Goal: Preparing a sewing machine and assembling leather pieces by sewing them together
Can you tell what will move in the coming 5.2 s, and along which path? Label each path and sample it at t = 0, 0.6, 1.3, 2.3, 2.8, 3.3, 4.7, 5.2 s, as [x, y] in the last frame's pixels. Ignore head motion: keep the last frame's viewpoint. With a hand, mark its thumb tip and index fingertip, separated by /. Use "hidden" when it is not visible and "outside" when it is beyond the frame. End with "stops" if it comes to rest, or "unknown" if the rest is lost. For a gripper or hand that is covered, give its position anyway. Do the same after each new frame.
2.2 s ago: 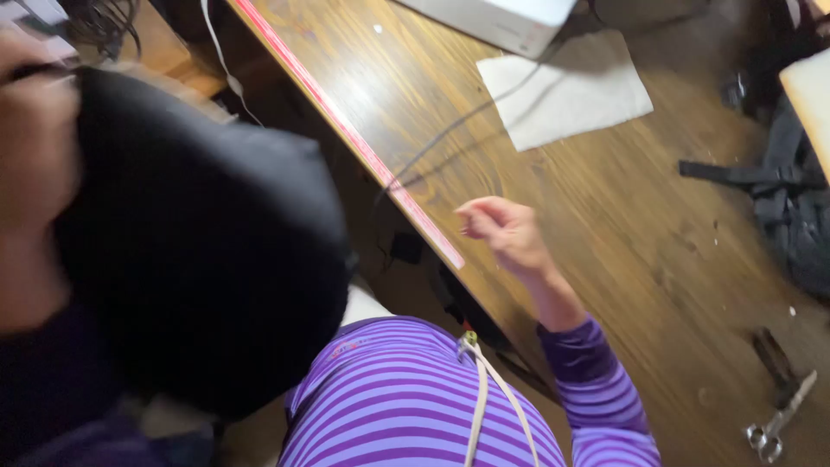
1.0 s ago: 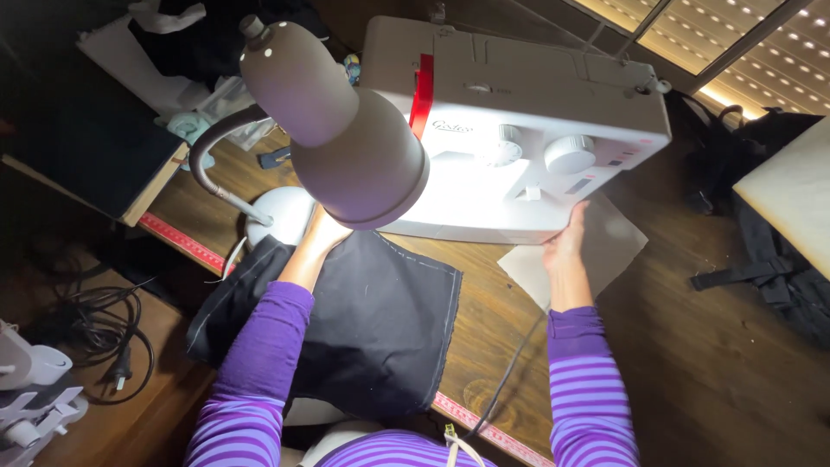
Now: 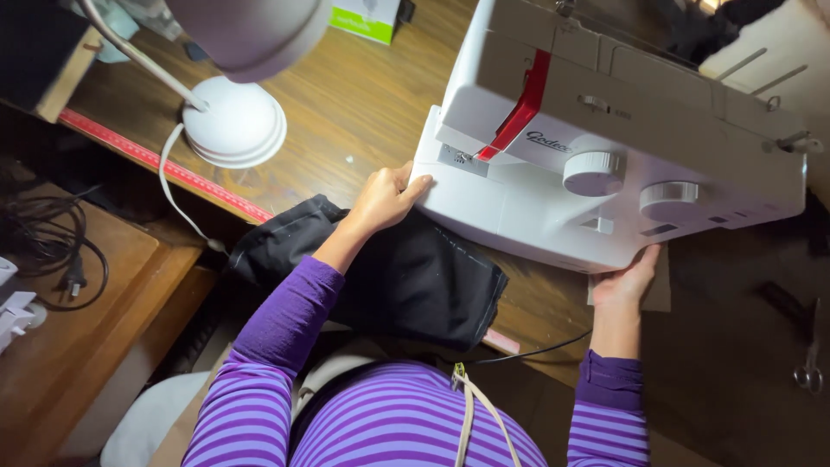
white sewing machine: [603, 143] [599, 164] stops
black fabric piece: [396, 279] [396, 279] [385, 429] [357, 140] [330, 103] stops
cream fabric with teal patch: hidden hidden hidden [241, 120] [250, 172] stops
left hand: [431, 177]/[424, 179] [429, 269]/[414, 273] [324, 397]/[352, 363] [316, 163]/[298, 136] [385, 148]/[389, 140] [465, 169]/[449, 155] [447, 199]/[445, 195] [445, 194]/[435, 191]
right hand: [662, 229]/[632, 226] [561, 298]/[581, 286] [440, 450]/[452, 449] [397, 183]/[398, 189] [388, 123]/[391, 130] [400, 251]/[401, 238] [530, 230]/[548, 222] unknown

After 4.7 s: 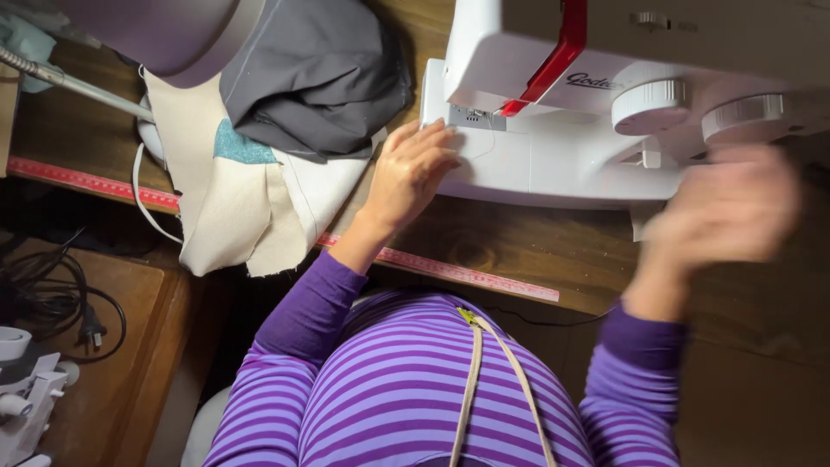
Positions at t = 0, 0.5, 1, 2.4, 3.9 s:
thin sewing thread: [477, 145] [471, 140] hidden [483, 149] [474, 113]
left hand: [461, 161]/[457, 157] [459, 156]/[446, 155] [479, 195]/[479, 192] [481, 150]/[473, 138] [451, 112]/[450, 99]

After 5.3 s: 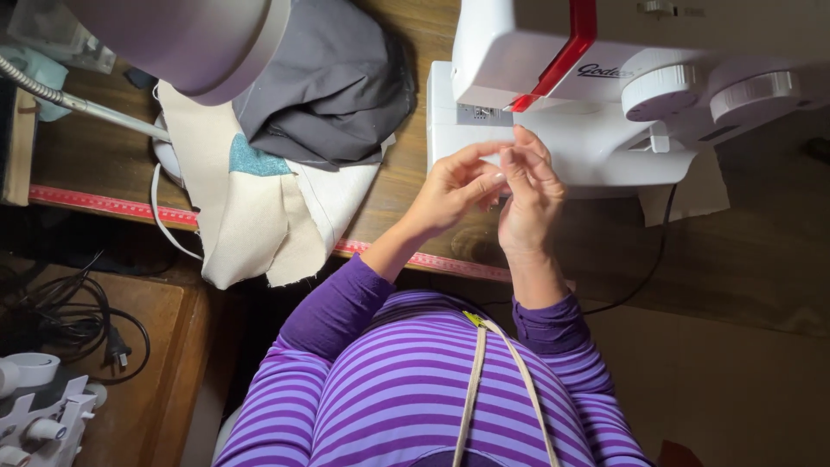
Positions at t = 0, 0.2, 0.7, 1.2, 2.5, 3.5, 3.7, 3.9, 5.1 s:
yellow thread snips: [473, 318] [473, 318] [465, 320] [510, 246] [506, 240] [508, 248] [516, 257] [505, 281] [463, 305]
thin sewing thread: [503, 166] [504, 169] [481, 161] [480, 175] [489, 202] [494, 212] [492, 212] [494, 213] [494, 116]
left hand: [504, 177]/[512, 146] [505, 173]/[508, 171] [474, 175]/[476, 168] [478, 186]/[480, 180] [483, 208]/[483, 205] [488, 218]/[490, 213] [485, 216]/[487, 211] [486, 219]/[488, 212] [464, 138]/[454, 104]
right hand: [507, 152]/[505, 152] [513, 156]/[515, 151] [445, 300]/[452, 313] [507, 268]/[525, 199] [516, 221]/[487, 245] [520, 230]/[497, 259] [528, 238]/[506, 269] [511, 251]/[485, 279] [500, 123]/[505, 124]

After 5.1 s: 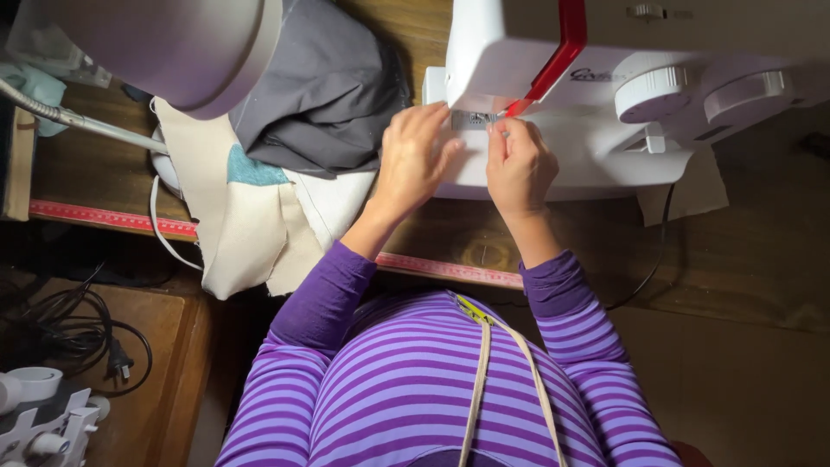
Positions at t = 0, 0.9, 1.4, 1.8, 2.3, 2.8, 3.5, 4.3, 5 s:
left hand: [460, 143]/[449, 110] [456, 119]/[457, 119] [470, 121]/[464, 121] [467, 117]/[464, 101] [466, 116]/[467, 92] stops
right hand: [495, 127]/[500, 128] [484, 127]/[485, 131] [475, 130]/[477, 129] [492, 123]/[493, 126] [487, 114]/[487, 125] stops

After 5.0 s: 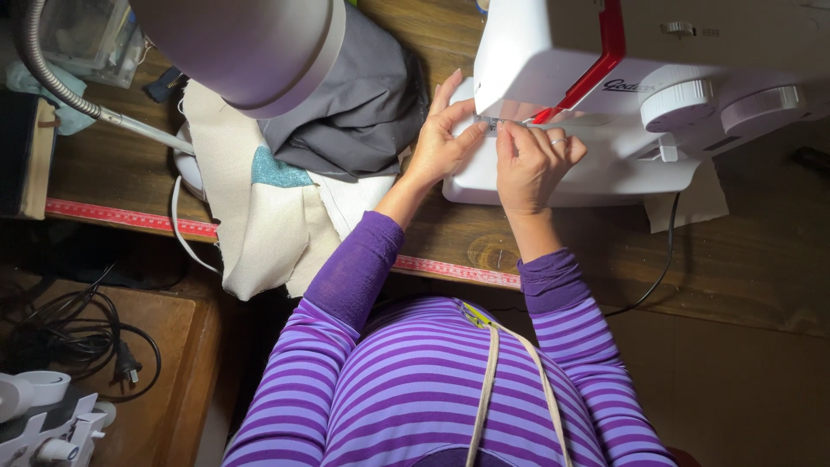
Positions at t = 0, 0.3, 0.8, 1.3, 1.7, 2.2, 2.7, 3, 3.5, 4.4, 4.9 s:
left hand: [485, 124]/[486, 101] [485, 124]/[487, 102] [484, 123]/[486, 102] [490, 122]/[490, 124] [484, 121]/[477, 129] [482, 113]/[473, 119] [484, 120]/[498, 112] [484, 120]/[499, 109] [496, 122]/[495, 119] [493, 114]/[476, 117] [494, 118]/[481, 119]
right hand: [510, 121]/[504, 133] [509, 121]/[504, 132] [505, 119]/[505, 132] [488, 133]/[493, 132] [482, 128]/[492, 128] [498, 124]/[503, 130] [509, 127]/[512, 130] [508, 126]/[507, 133] stops

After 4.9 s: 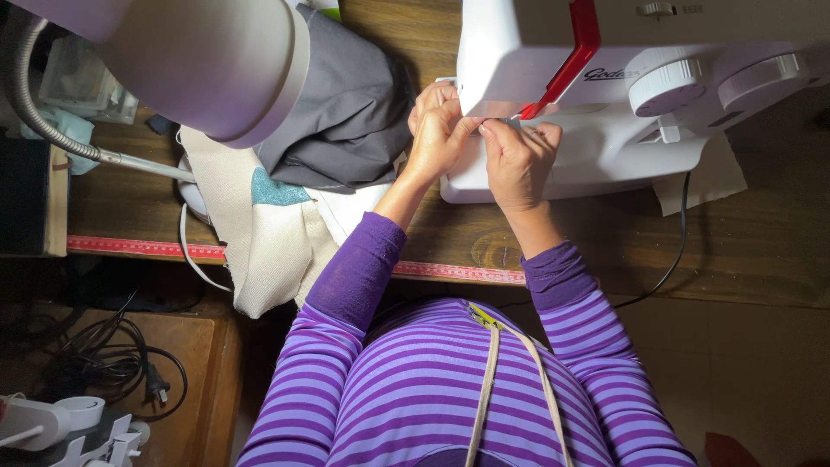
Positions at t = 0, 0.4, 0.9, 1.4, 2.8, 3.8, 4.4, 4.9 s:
left hand: [481, 117]/[469, 118] [469, 118]/[470, 110] [453, 108]/[459, 111] [459, 110]/[453, 108] [455, 112]/[443, 77] [473, 107]/[483, 94] [480, 110]/[483, 67] [476, 106]/[485, 71]

